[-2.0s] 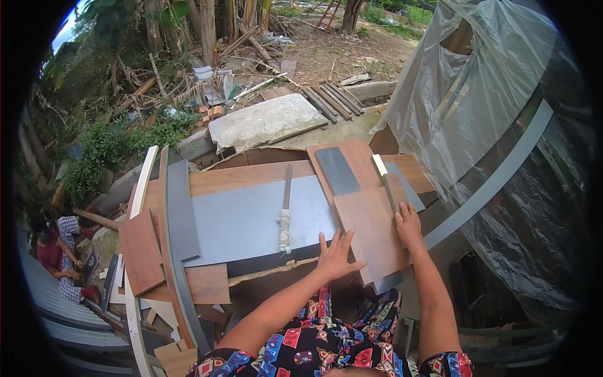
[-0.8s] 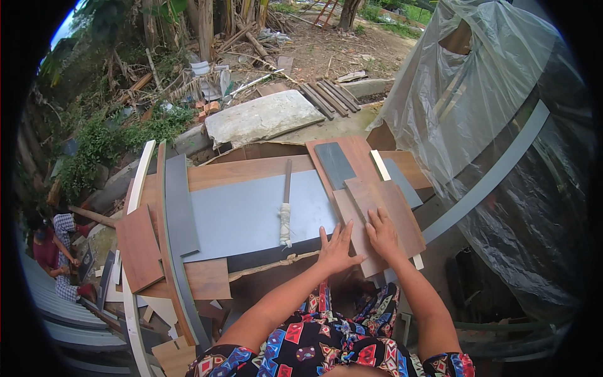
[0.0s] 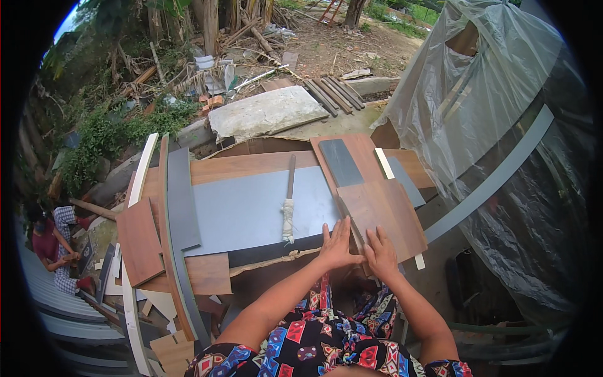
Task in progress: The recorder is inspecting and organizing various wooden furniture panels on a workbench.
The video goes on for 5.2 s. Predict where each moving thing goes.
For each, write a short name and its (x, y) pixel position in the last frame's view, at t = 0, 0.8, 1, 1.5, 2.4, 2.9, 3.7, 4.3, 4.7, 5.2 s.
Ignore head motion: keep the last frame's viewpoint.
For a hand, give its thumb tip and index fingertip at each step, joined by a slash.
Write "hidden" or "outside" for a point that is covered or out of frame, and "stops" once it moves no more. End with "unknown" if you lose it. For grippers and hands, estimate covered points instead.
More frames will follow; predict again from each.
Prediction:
narrow brown wooden board: (367, 230) (370, 222) (384, 219) (377, 194) (400, 196) (403, 201) (382, 203) (367, 233) (361, 212) (371, 211)
left hand: (363, 261)/(344, 218) (366, 262)/(348, 219) (367, 263)/(354, 221) (367, 264)/(359, 224) (364, 264)/(356, 226) (365, 262)/(357, 224) (365, 261)/(355, 222) (362, 260)/(344, 217) (363, 263)/(343, 219) (364, 263)/(349, 220)
right hand: (367, 247)/(370, 230) (369, 235)/(373, 220) (381, 234)/(385, 219) (370, 200)/(374, 188) (396, 201)/(400, 191) (399, 206)/(404, 195) (376, 206)/(381, 193) (365, 244)/(368, 228) (361, 224)/(366, 208) (370, 221)/(375, 207)

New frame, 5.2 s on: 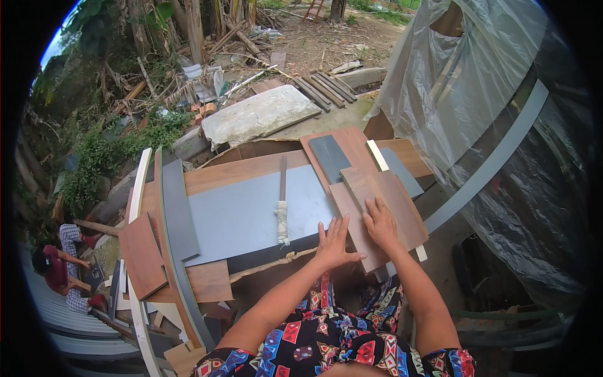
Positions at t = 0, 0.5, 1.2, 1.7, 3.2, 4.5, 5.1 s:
narrow brown wooden board: (367, 205) (392, 194) (410, 202) (386, 215) (367, 225) (385, 197) (388, 186)
right hand: (366, 216)/(370, 201) (384, 199)/(389, 186) (401, 203)/(410, 194) (379, 219)/(386, 206) (366, 238)/(370, 220) (379, 201)/(383, 188) (380, 182)/(386, 174)

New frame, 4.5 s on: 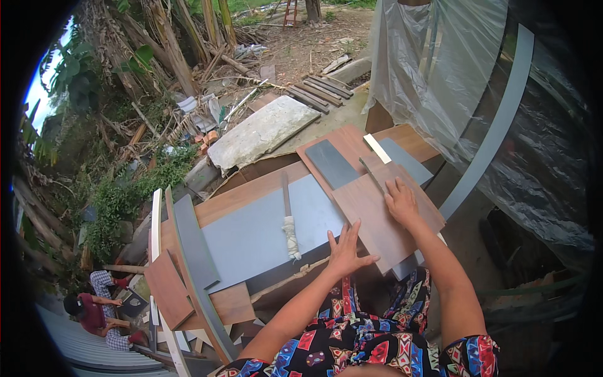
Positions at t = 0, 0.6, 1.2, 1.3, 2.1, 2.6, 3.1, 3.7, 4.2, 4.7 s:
narrow brown wooden board: (392, 190) (393, 179) (412, 201) (414, 199) (367, 200) (371, 217) (366, 221) (360, 207) (386, 221) (372, 188)
right hand: (387, 197)/(388, 182) (384, 177)/(389, 166) (407, 208)/(411, 194) (408, 210)/(412, 195) (369, 214)/(369, 197) (374, 232)/(374, 214) (368, 235)/(368, 217) (361, 220)/(362, 204) (389, 238)/(388, 221) (368, 195)/(369, 181)

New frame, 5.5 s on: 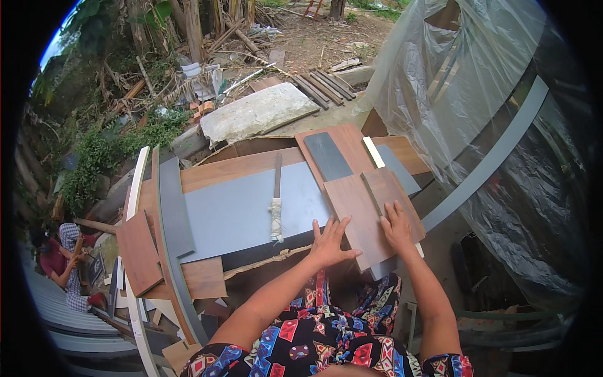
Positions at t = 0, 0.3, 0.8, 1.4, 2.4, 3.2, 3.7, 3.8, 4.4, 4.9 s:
narrow brown wooden board: (388, 206) (381, 186) (379, 213) (393, 185) (401, 209) (365, 219) (351, 198) (351, 198) (353, 218) (351, 204)
right hand: (382, 220)/(387, 205) (373, 193)/(380, 180) (378, 228)/(382, 211) (388, 193)/(394, 180) (395, 225)/(403, 209) (364, 239)/(369, 220) (349, 211)/(353, 194) (350, 209)/(353, 194) (355, 233)/(357, 217) (351, 217)/(354, 201)

